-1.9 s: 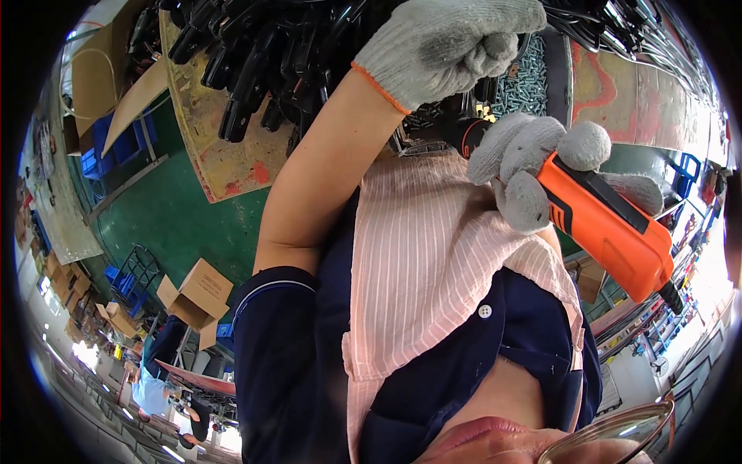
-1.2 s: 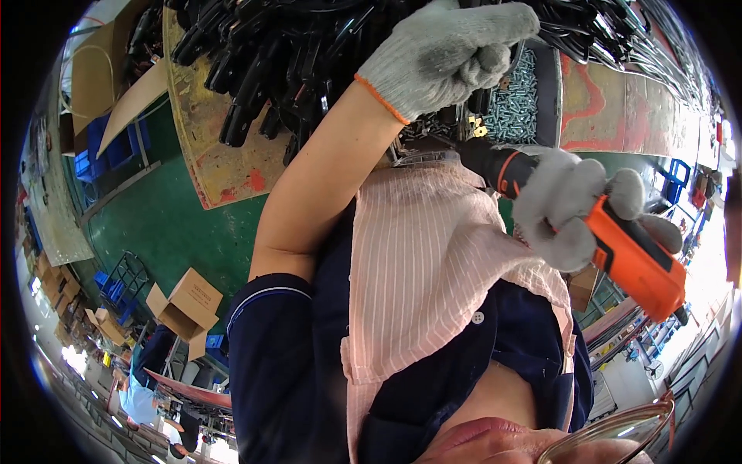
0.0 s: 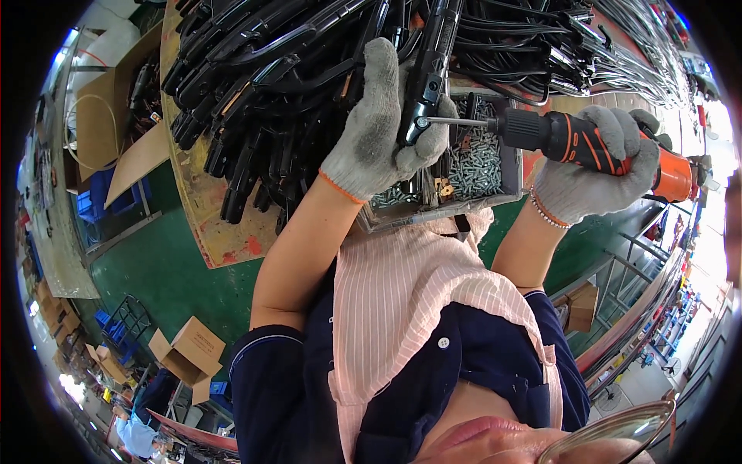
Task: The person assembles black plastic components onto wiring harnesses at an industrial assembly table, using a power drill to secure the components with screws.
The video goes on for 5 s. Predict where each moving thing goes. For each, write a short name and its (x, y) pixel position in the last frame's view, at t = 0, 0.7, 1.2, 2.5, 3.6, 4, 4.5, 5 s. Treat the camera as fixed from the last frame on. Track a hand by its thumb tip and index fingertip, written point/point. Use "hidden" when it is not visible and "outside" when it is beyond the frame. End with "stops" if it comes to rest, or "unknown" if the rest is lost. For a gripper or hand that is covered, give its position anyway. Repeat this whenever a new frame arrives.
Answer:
orange and black power drill: (597, 145) (607, 162) (626, 175) (609, 208) (606, 203) (629, 179) (607, 124) (613, 139)
black plastic clamp handle with cable: (431, 64) (432, 64) (448, 61) (402, 52) (404, 54) (420, 51) (426, 48) (426, 48)
left hand: (368, 43)/(448, 99) (375, 44)/(445, 94) (408, 50)/(453, 82) (461, 103)/(430, 67) (468, 111)/(414, 65) (470, 113)/(419, 62) stops
right hand: (654, 156)/(657, 130) (657, 187)/(677, 151) (660, 170)/(680, 128) (610, 185)/(630, 177) (614, 187)/(631, 180) (668, 183)/(671, 172) (638, 114)/(644, 106) (645, 138)/(654, 123)

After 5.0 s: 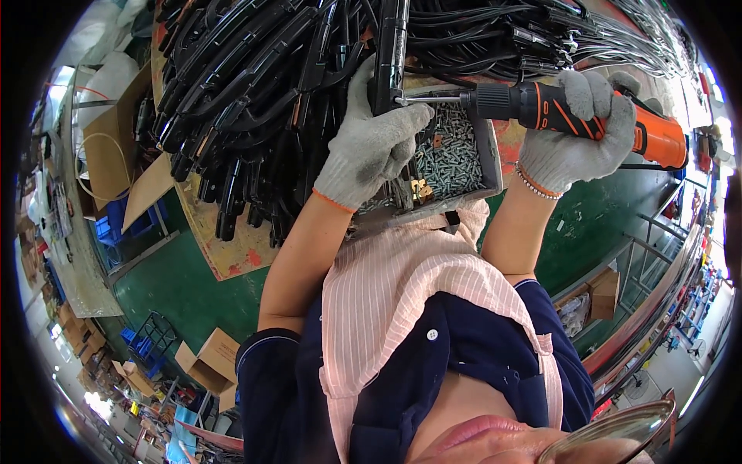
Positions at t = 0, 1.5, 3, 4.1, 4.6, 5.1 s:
orange and black power drill: (586, 114) (619, 127) (468, 111) stops
black plastic clamp handle with cable: (391, 52) (394, 42) (392, 105) stops
black plastic clamp handle with cable: hidden hidden (206, 26) (205, 15) (212, 13) (193, 10)
left hand: (429, 115)/(377, 69) (432, 116)/(387, 75) (182, 66)/(189, 50) (191, 49)/(206, 41) (204, 39)/(218, 27) (173, 27)/(179, 6)
right hand: (622, 107)/(631, 88) (605, 94)/(636, 64) (482, 128)/(501, 94) (494, 128)/(502, 96) (498, 128)/(504, 96) (490, 128)/(501, 100)

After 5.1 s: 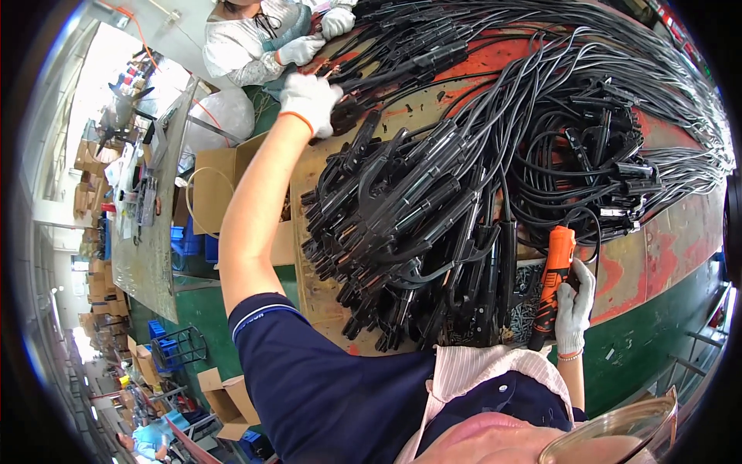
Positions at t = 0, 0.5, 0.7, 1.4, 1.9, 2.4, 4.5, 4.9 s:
orange and black power drill: (553, 278) (554, 278) (554, 278) (554, 278) (554, 278) (554, 278) (558, 363) (550, 368)
black plastic clamp handle with cable: (345, 110) (496, 11) (514, 43) (462, 111) (485, 131) (541, 152) hidden hidden
left hand: (326, 119)/(331, 97) (493, 30)/(469, 2) (502, 61)/(482, 35) (439, 102)/(435, 82) (493, 102)/(485, 127) (546, 137)/(520, 100) (558, 225)/(543, 220) (559, 224)/(542, 219)
right hand: (566, 287)/(579, 263) (565, 107)/(584, 67) (512, 64)/(518, 26) (487, 114)/(467, 80) (511, 129)/(510, 83) (562, 79)/(557, 93) (541, 344)/(553, 337) (531, 349)/(565, 325)

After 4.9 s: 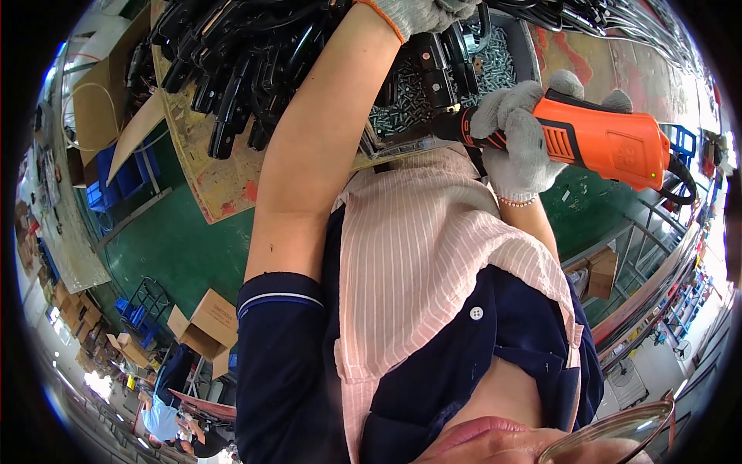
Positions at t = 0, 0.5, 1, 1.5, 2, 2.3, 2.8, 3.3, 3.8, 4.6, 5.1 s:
orange and black power drill: (556, 133) (557, 138) (627, 129) (673, 73) (647, 40) (644, 40) (653, 48) hidden hidden (654, 37) (656, 44)
right hand: (510, 111)/(555, 71) (515, 115)/(543, 104) (655, 137)/(695, 117) unknown

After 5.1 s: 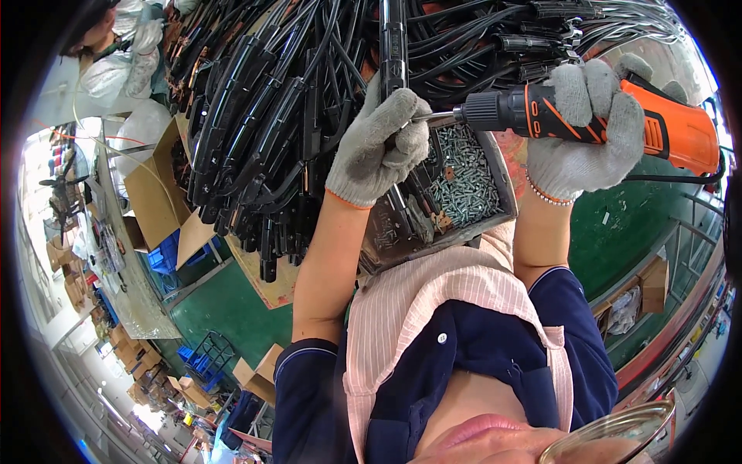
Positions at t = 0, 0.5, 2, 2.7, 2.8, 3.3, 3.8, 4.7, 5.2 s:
orange and black power drill: (597, 116) (595, 124) (562, 108) (619, 180) (602, 182) (594, 175) (629, 119) (514, 6) outside
black plastic clamp handle with cable: (394, 52) (391, 67) (406, 73) (400, 79) (397, 82) (398, 78) (401, 63) stops
left hand: (405, 100)/(409, 84) (344, 77)/(423, 103) (366, 74)/(431, 116) (421, 84)/(428, 101) (422, 93)/(424, 97) (417, 97)/(425, 94) (435, 112)/(421, 83) (435, 117)/(414, 79) (436, 119)/(428, 95)
right hand: (629, 113)/(637, 75) (630, 124)/(651, 72) (543, 72)/(550, 20) (620, 179)/(640, 135) (573, 156)/(605, 120) (557, 152)/(588, 117) (679, 119)/(678, 108) outside outside

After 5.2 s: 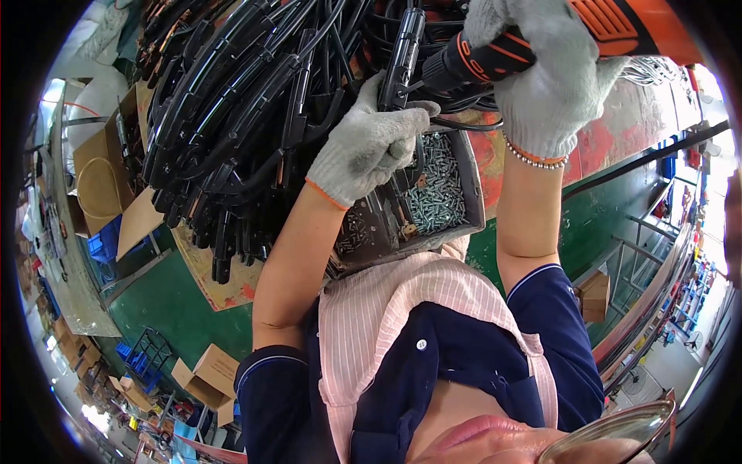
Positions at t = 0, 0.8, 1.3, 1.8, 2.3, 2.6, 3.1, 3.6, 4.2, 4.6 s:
orange and black power drill: (556, 32) (595, 273) (566, 315) (548, 182) (531, 166) (532, 157) (532, 161) (546, 168) (482, 293) (487, 253)
black plastic clamp handle with cable: (402, 60) (374, 157) stops
left hand: (426, 126)/(415, 101) (244, 47)/outside (274, 103)/(262, 46) (188, 277)/(172, 284) (233, 265)/(221, 273) (234, 255)/(223, 265) (239, 260)/(229, 268) (252, 256)/(241, 259) (144, 114)/(151, 93) (216, 63)/(214, 61)
right hand: (621, 20)/outside (606, 269)/(632, 248) (570, 304)/(595, 297) (536, 185)/(560, 164) (527, 158)/(539, 144) (526, 149)/(542, 136) (528, 149)/(546, 138) (534, 157)/(555, 147) (486, 277)/(498, 272) (482, 232)/(512, 229)

